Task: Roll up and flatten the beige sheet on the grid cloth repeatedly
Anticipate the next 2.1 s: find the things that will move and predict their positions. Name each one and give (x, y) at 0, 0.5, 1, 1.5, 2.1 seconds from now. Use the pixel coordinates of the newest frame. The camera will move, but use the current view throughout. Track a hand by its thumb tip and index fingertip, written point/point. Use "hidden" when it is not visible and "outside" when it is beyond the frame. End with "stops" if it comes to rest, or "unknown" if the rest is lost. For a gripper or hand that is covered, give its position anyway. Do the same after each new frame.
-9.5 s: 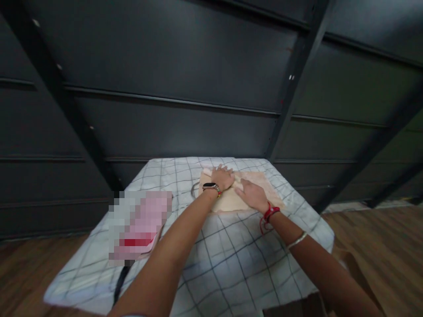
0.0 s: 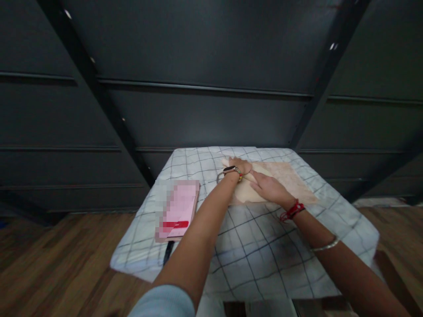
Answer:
wooden rolling pin: (249, 175) (244, 183) (241, 173) stops
left hand: (251, 166)/(248, 161) (238, 179)/(235, 178) unknown
right hand: (251, 184)/(249, 173) (254, 180)/(252, 179) (247, 162)/(246, 164) (246, 161)/(242, 158) (247, 162)/(243, 155)

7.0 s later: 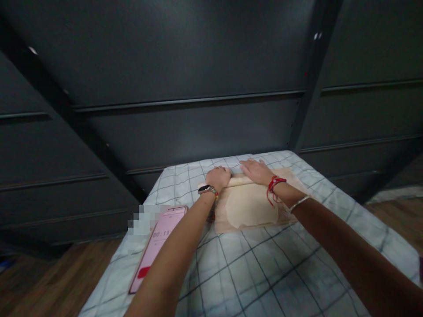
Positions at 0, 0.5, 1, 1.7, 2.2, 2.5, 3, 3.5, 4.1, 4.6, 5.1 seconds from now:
wooden rolling pin: (237, 180) (236, 177) (238, 183) (240, 190) (239, 178) (240, 184) (239, 177) (240, 182) (238, 174) (240, 182) (240, 178)
left hand: (227, 172)/(224, 175) (223, 161)/(221, 166) (232, 177)/(229, 180) (236, 181)/(232, 182) (234, 164)/(232, 168) (237, 171)/(235, 171) (236, 167)/(233, 169) (237, 169)/(234, 168) (237, 165)/(233, 168) (241, 172)/(238, 170) (241, 172)/(237, 173)

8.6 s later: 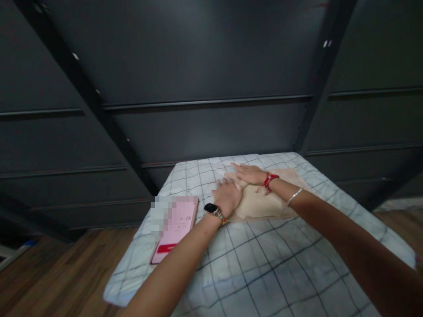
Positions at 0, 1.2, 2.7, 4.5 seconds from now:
left hand: (238, 186)/(233, 183) (230, 181)/(227, 183) (236, 178)/(232, 181) (236, 175)/(233, 179)

